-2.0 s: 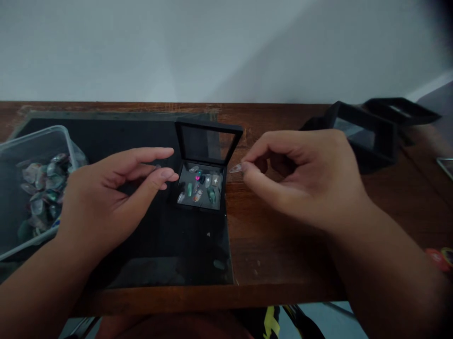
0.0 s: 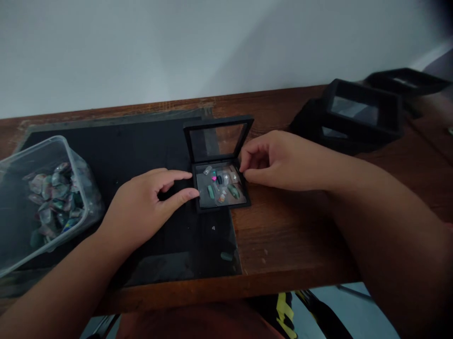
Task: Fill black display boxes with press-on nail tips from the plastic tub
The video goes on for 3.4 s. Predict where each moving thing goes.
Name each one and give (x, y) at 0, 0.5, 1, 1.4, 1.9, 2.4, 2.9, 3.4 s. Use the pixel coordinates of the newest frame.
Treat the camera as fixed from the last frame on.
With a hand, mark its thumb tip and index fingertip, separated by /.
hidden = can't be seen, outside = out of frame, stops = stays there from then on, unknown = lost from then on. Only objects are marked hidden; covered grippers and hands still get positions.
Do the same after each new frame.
black hinged display box: (219, 169) (223, 166) (226, 167) (228, 164) (224, 167) (221, 172) stops
left hand: (197, 188)/(191, 176) (199, 190)/(192, 178) (207, 191)/(193, 172) (203, 188)/(199, 181) (201, 196)/(205, 203) (194, 189)/(193, 194) (189, 197)/(185, 200) (174, 180)/(169, 179)
right hand: (249, 174)/(245, 177) (252, 170)/(251, 171) (253, 172)/(253, 172) (256, 169)/(253, 170) (257, 170)/(253, 170) (258, 185)/(258, 185) (255, 188)/(258, 190) (257, 182)/(254, 180)

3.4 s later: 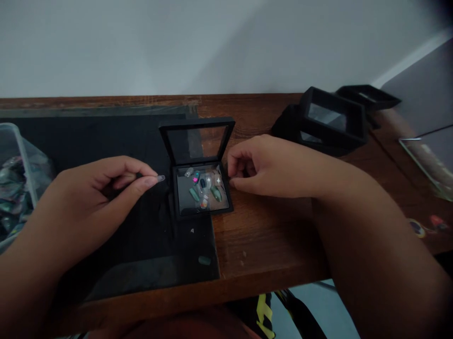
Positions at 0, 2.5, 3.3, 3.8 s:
left hand: (151, 179)/(147, 179) (173, 207)/(163, 197) (188, 200)/(187, 182) (190, 202)/(190, 191)
right hand: (238, 183)/(235, 181) (229, 170)/(226, 173) (212, 184)/(209, 191) (212, 191)/(207, 199)

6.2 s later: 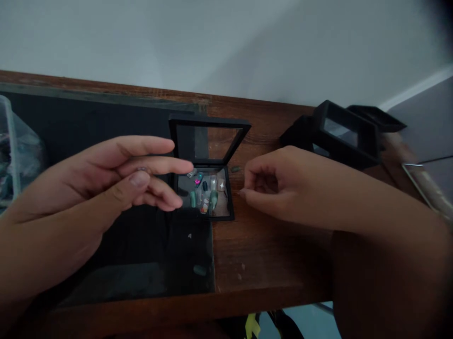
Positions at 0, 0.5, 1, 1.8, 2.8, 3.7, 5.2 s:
silver glitter nail tip: (158, 195) (170, 203) (183, 212) (186, 208) (182, 199) (223, 196) (223, 203)
right hand: (248, 193)/(261, 201) (251, 189)/(253, 192) (200, 219)/(184, 221) (190, 215)/(185, 214) (188, 208)/(179, 202) (224, 207)/(223, 198) (239, 108)/(234, 102)

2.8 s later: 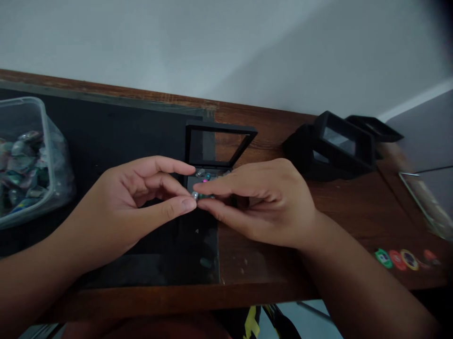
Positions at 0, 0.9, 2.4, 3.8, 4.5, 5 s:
black hinged display box: (215, 167) (215, 167) (214, 176) (210, 171) (213, 186) (211, 193)
silver glitter nail tip: (195, 195) (229, 195) (229, 202) (229, 202) (229, 202) hidden
left hand: (200, 202)/(196, 174) (182, 182)/(182, 163) (196, 209)/(183, 158) (193, 203)/(176, 152) (193, 208)/(177, 152) (190, 226)/(179, 152)
right hand: (201, 203)/(193, 198) (230, 205)/(229, 197) (248, 117)/(243, 110) (215, 166)/(228, 108) (233, 153)/(249, 157) (237, 227)/(244, 215)

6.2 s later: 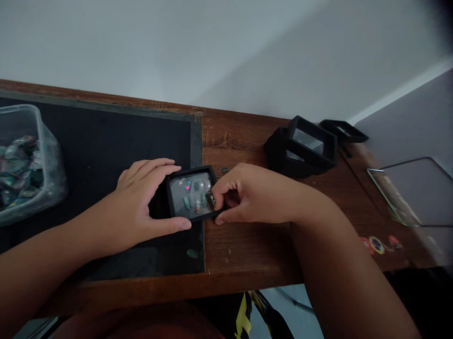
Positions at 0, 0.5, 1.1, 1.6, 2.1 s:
black hinged display box: (192, 195) (192, 196) (192, 190) (181, 161) (80, 95)
left hand: (187, 221)/(180, 171) (187, 228)/(181, 171) (183, 229)/(180, 171) (180, 212)/(152, 131) (111, 199)/outside
right hand: (219, 222)/(223, 216) (219, 221)/(223, 216) (200, 196)/(216, 173) (201, 142)/(203, 145) (217, 144)/(199, 150)

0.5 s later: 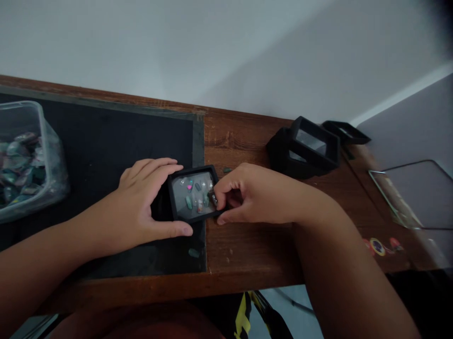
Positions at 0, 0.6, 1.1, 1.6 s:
black hinged display box: (194, 195) (194, 190) (184, 160) (86, 90)
left hand: (189, 227)/(183, 170) (184, 228)/(182, 170) (183, 211)/(155, 129) unknown
right hand: (221, 221)/(225, 215) (203, 196)/(219, 173) (204, 141)/(206, 145) (220, 143)/(202, 150)

